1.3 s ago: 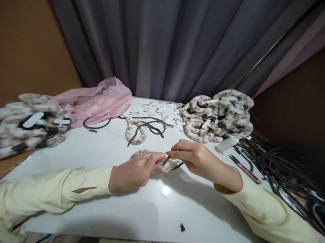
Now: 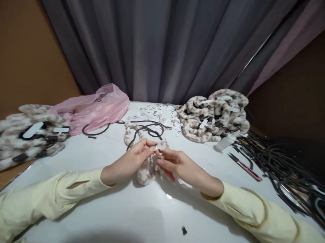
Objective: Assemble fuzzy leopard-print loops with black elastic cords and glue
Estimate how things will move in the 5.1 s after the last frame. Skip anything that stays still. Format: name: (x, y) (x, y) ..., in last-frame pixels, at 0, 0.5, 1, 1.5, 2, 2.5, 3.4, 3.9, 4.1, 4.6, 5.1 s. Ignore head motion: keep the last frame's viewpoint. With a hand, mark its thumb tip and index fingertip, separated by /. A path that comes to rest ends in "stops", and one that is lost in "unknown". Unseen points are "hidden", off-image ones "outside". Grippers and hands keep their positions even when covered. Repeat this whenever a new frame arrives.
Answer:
fuzzy leopard-print loop: (149, 164) (155, 170) (153, 173) (158, 165) (162, 173) (164, 173) (155, 154) (160, 165) (161, 168) (160, 166) (152, 155)
black elastic cord: (158, 154) (159, 152) (163, 154) (162, 159) (173, 168) (178, 161) (159, 153) (171, 154) (169, 154) (164, 154) (157, 146)
left hand: (156, 146)/(158, 147) (157, 158)/(157, 158) (161, 151)/(157, 156) (159, 150)/(158, 157) (162, 153)/(166, 154) (161, 157)/(164, 162) (158, 146)/(160, 147) (163, 146)/(162, 149) (165, 148)/(164, 153) (162, 144)/(161, 150) (159, 135)/(154, 143)
right hand: (157, 159)/(153, 161) (168, 161)/(159, 152) (168, 157)/(160, 157) (172, 160)/(168, 166) (164, 145)/(166, 151) (168, 147)/(168, 146) (160, 156)/(169, 168) (177, 150)/(168, 153) (170, 145)/(167, 153) (169, 143)/(164, 140) (154, 158)/(152, 155)

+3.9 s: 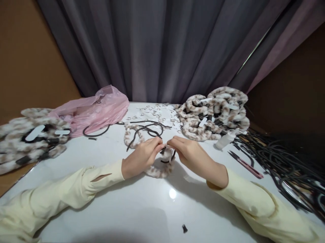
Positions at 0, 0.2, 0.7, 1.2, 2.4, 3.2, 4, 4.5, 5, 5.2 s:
fuzzy leopard-print loop: (160, 165) (161, 168) (160, 166) (152, 154) (161, 170) (160, 169) (154, 160) (157, 160) (164, 176) (163, 176)
black elastic cord: (171, 153) (169, 153) (164, 154) (157, 146) (167, 151) (162, 151) (158, 148) (159, 153) (164, 157) (164, 158)
left hand: (163, 145)/(162, 149) (164, 147)/(164, 153) (162, 144)/(161, 149) (158, 134)/(154, 143) (162, 150)/(161, 157) (162, 145)/(160, 152) (159, 142)/(159, 139) (161, 145)/(161, 146) (164, 151)/(165, 149) (165, 153)/(165, 151)
right hand: (177, 149)/(168, 152) (169, 145)/(167, 152) (168, 142)/(163, 140) (154, 158)/(152, 155) (181, 151)/(169, 154) (169, 144)/(160, 140) (154, 153)/(161, 165) (162, 158)/(164, 166) (169, 149)/(166, 155) (167, 150)/(167, 157)

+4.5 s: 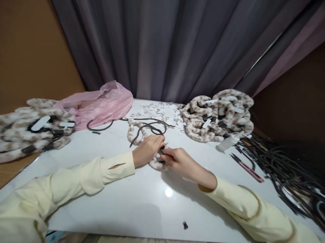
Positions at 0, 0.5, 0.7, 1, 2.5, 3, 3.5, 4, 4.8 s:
fuzzy leopard-print loop: (160, 158) (167, 174) (166, 173) (161, 157) (163, 151) (166, 153) (167, 168) (162, 154) (161, 143)
black elastic cord: (162, 151) (167, 155) (167, 156) (163, 141) (163, 151) (166, 145) (171, 153) (165, 138) (166, 137)
left hand: (165, 143)/(164, 144) (168, 149)/(169, 147) (169, 151)/(169, 149) (164, 135)/(161, 133) (166, 144)/(167, 144) (166, 140)/(165, 146) (172, 148)/(167, 153) (166, 135)/(161, 137) (168, 140)/(161, 140)
right hand: (165, 156)/(167, 163) (173, 147)/(169, 153) (170, 148)/(170, 155) (178, 145)/(166, 136) (166, 155)/(169, 166) (176, 146)/(171, 146) (176, 147)/(168, 151) (179, 150)/(165, 144) (165, 142)/(164, 145)

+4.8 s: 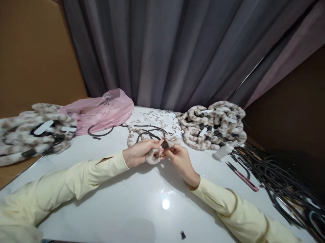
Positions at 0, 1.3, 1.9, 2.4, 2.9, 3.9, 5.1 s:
fuzzy leopard-print loop: (159, 150) (163, 153) (170, 161) (171, 171) (165, 160) stops
black elastic cord: (165, 144) (164, 151) (172, 161) (171, 172) (170, 159) stops
left hand: (166, 147)/(160, 147) (163, 145)/(163, 144) (168, 164)/(170, 165) (164, 176)/(161, 181) (169, 162)/(164, 162) (165, 167)/(164, 173) (168, 164)/(160, 174)
right hand: (164, 149)/(162, 152) (167, 146)/(167, 151) (165, 156)/(169, 160) (169, 169)/(168, 173) (170, 161)/(167, 162) (170, 166)/(169, 170) (171, 169)/(175, 157)

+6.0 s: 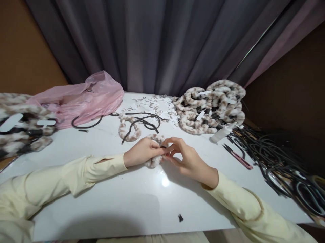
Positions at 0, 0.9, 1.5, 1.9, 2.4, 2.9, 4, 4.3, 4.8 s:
black elastic cord: (164, 148) (164, 152) (164, 155) (165, 156) (167, 156) (165, 153) (166, 154) (165, 152) (164, 151)
left hand: (170, 151)/(164, 161) (166, 148)/(161, 159) (170, 158)/(165, 163) (162, 160)/(166, 162) (162, 155)/(166, 158) (161, 154)/(163, 160) (161, 154)/(160, 159) (161, 153)/(162, 157) (164, 149)/(162, 155)
right hand: (168, 157)/(167, 147) (169, 155)/(168, 163) (170, 156)/(159, 154) (167, 155)/(164, 155) (170, 158)/(163, 159) (172, 154)/(163, 155) (171, 154)/(161, 150) (169, 154)/(161, 152) (169, 154)/(159, 146)

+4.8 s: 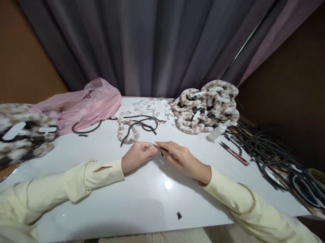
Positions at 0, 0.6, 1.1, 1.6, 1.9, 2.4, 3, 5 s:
left hand: (161, 149)/(160, 155) (163, 149)/(159, 156) (160, 148)/(156, 155) (160, 148)/(154, 156) (160, 149)/(153, 157) (160, 149)/(157, 157) (159, 153)/(157, 159) unknown
right hand: (165, 153)/(156, 146) (168, 150)/(160, 150) (167, 154)/(156, 150) (163, 156)/(157, 150) (163, 153)/(157, 150) (162, 150)/(158, 144) (162, 154)/(160, 152) (164, 155)/(160, 153)

